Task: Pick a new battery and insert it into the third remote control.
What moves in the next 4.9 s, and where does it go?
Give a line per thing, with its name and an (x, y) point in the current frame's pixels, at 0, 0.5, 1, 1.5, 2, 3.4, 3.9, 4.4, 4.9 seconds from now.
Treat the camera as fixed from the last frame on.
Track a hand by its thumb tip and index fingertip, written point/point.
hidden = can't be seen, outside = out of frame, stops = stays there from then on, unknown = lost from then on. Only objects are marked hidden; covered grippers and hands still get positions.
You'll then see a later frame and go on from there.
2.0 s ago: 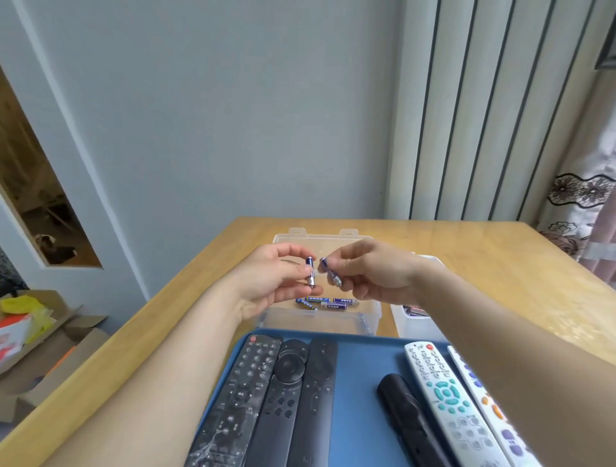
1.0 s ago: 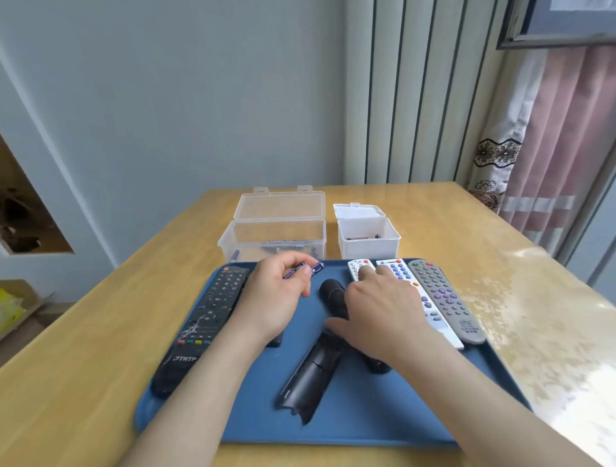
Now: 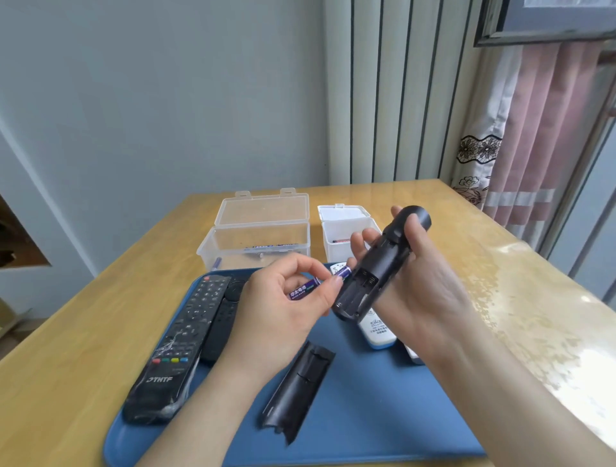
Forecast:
black contoured remote control: (381, 263) (384, 260) (387, 261) (373, 252) (336, 235) (321, 237) (331, 228) (341, 236) (345, 251)
long black battery cover: (298, 391) (298, 391) (298, 391) (298, 391) (298, 391) (298, 391) (298, 391) (288, 390) (276, 375)
purple AAA battery: (340, 274) (355, 296) (363, 294) (351, 289) (339, 270) (327, 275) (335, 266) (352, 271) (360, 284)
purple AAA battery: (304, 289) (330, 311) (322, 307) (316, 297) (312, 299) (319, 275) (325, 264) (342, 272) (352, 286)
left hand: (338, 279)/(331, 282) (366, 302)/(350, 299) (354, 307)/(364, 289) (343, 301)/(342, 322) (348, 284)/(340, 307) (321, 274)/(321, 246) (318, 273)/(326, 255) (339, 373)/(330, 348) (322, 354)/(312, 342)
right hand: (406, 209)/(384, 203) (412, 211)/(393, 202) (410, 213)/(390, 206) (400, 208)/(377, 197) (328, 275)/(316, 258) (322, 294)/(305, 248) (323, 280)/(318, 236) (341, 279)/(341, 242) (351, 280)/(338, 262)

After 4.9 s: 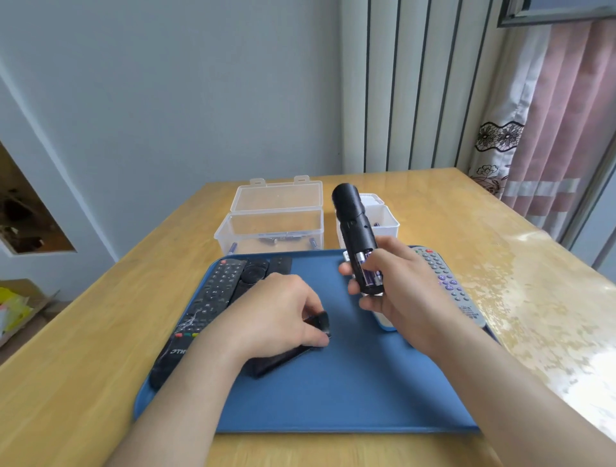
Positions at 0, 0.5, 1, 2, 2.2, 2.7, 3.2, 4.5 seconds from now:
black contoured remote control: (358, 238) (346, 240) (380, 222) (352, 238) (355, 238) (348, 240) (342, 240) (368, 260)
long black battery cover: (291, 350) (354, 277) (369, 270) (362, 275) (364, 277) (358, 276) (352, 273) (357, 284)
purple AAA battery: (372, 268) (380, 256) (388, 243) hidden hidden hidden hidden hidden
left hand: (335, 333)/(325, 322) (360, 264)/(355, 255) (392, 310)/(371, 286) (383, 305)/(372, 238) (384, 305)/(372, 240) (377, 302)/(359, 232) (364, 299)/(351, 226) (357, 326)/(370, 252)
right hand: (364, 264)/(352, 246) (363, 227)/(322, 243) (365, 241)/(350, 234) (365, 224)/(331, 235) (364, 230)/(334, 237) (357, 239)/(328, 233) (349, 238)/(325, 234) (370, 246)/(380, 193)

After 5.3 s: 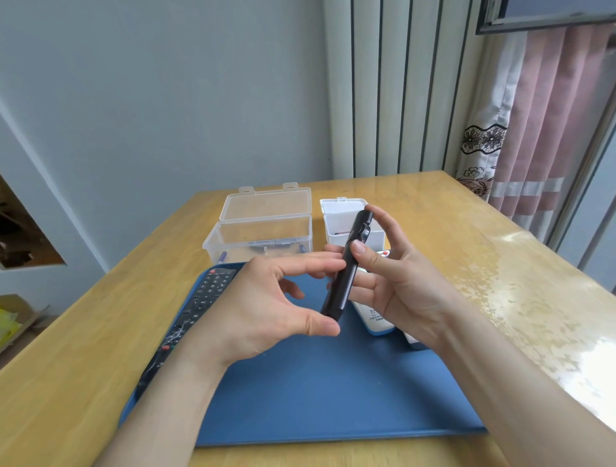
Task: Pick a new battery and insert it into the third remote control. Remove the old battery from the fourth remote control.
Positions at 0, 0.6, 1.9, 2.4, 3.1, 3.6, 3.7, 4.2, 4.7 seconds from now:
black contoured remote control: (347, 265) (349, 270) (322, 295) (335, 324) stops
slim dark gray remote control: hidden hidden hidden (281, 296) (309, 255) (310, 257) (309, 259) (287, 238) (251, 224)
left hand: (341, 333)/(353, 261) (346, 316)/(345, 240) (270, 288)/(266, 294) (292, 285)/(286, 273) (303, 242)/(312, 249) (309, 259)/(313, 247) (307, 261)/(312, 245) (297, 245)/(289, 227) (257, 230)/(252, 218)
right hand: (349, 252)/(355, 204) (329, 256)/(348, 206) (312, 316)/(311, 301) (323, 283)/(321, 292) (311, 257)/(284, 269) (310, 269)/(291, 258) (308, 273)/(291, 257) (306, 261)/(294, 265) (314, 278)/(313, 289)

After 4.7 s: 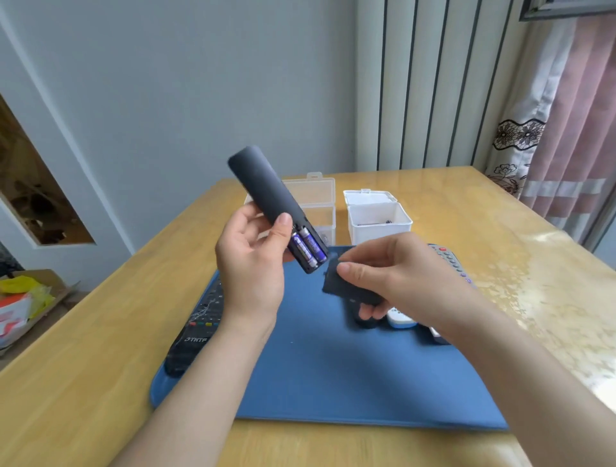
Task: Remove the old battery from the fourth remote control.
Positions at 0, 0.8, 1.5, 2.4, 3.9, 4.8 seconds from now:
slim dark gray remote control: (279, 209) (335, 216) (330, 224) (334, 230) (341, 267) (329, 272)
short dark gray battery cover: (350, 283) (339, 362) stops
purple AAA battery: (303, 249) (341, 254) (333, 257) (288, 230) hidden (315, 241)
purple AAA battery: (313, 245) (351, 246) (344, 257) (357, 243) (377, 256) (363, 276)
left hand: (285, 215)/(281, 203) (331, 244)/(324, 215) (338, 264)/(331, 231) (296, 226)/(317, 215) (349, 258)/(353, 283) (346, 268)/(370, 232)
right hand: (341, 265)/(339, 276) (347, 247)/(327, 243) (348, 253)/(323, 256) (362, 248)/(341, 244) (362, 242)/(357, 234) (347, 269)/(336, 257)

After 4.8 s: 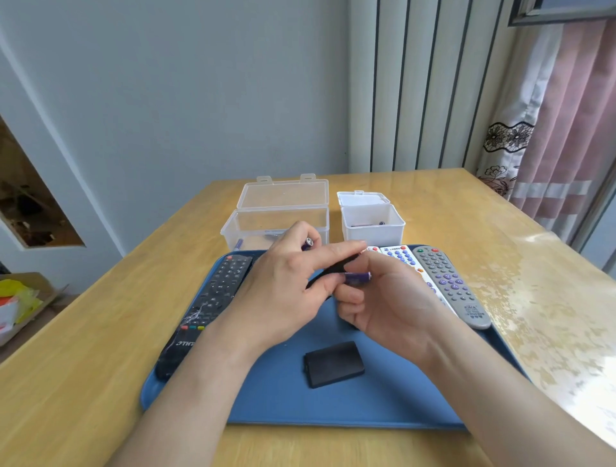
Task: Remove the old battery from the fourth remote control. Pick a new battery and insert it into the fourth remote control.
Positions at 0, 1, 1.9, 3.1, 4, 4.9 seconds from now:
slim dark gray remote control: (322, 274) (291, 342) (301, 307) (301, 307) (285, 359) (282, 301)
purple AAA battery: (308, 243) (291, 250) (369, 191) hidden hidden hidden
purple AAA battery: (356, 277) hidden (382, 184) hidden hidden hidden
purple AAA battery: hidden hidden hidden hidden (363, 272) (338, 265)
purple AAA battery: hidden hidden hidden hidden (369, 284) (354, 279)
left hand: (340, 270)/(363, 234) (292, 242)/(309, 240) (373, 178)/(378, 180) (287, 224)/(295, 221) (330, 331)/(319, 295) (327, 248)/(329, 252)
right hand: (341, 271)/(329, 259) (329, 277)/(339, 293) (371, 193)/(367, 193) (302, 218)/(302, 213) (354, 266)/(345, 262) (333, 246)/(323, 273)

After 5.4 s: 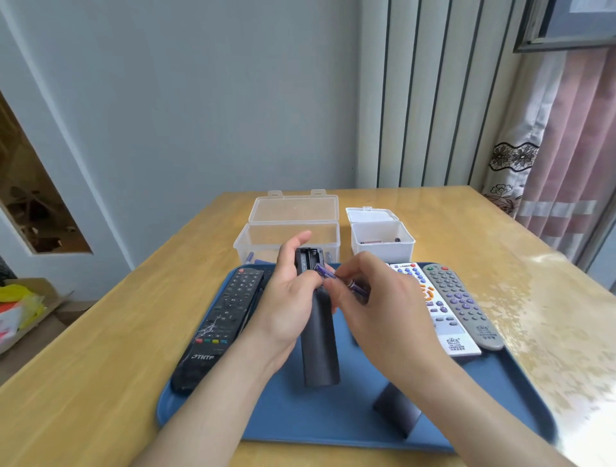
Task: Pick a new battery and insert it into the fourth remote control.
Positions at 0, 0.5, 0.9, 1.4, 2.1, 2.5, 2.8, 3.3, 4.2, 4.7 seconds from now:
slim dark gray remote control: (317, 318) (320, 319) (325, 316) (331, 320) (330, 324) (329, 324) (337, 327) (381, 290) (362, 295) (348, 310)
purple AAA battery: (326, 273) (324, 275) (328, 266) (324, 258) (318, 261) (315, 257) (316, 260) (378, 241) (359, 244) (332, 256)
purple AAA battery: (357, 289) (343, 299) (366, 285) hidden hidden hidden hidden (364, 297) (340, 262) (324, 261)
left hand: (319, 279)/(324, 231) (324, 266)/(336, 238) (325, 256)/(334, 243) (327, 258)/(328, 244) (329, 259)/(327, 246) (326, 255)/(328, 244) (329, 257)/(331, 248) (322, 262)/(327, 249) (332, 261)/(341, 254) (327, 258)/(331, 237)
right hand: (324, 276)/(337, 281) (323, 292)/(333, 292) (319, 283)/(346, 283) (324, 271)/(323, 274) (324, 274)/(307, 288) (325, 272)/(329, 302) (326, 274)/(320, 293) (374, 252)/(356, 264) (361, 253)/(340, 266) (336, 268)/(318, 282)

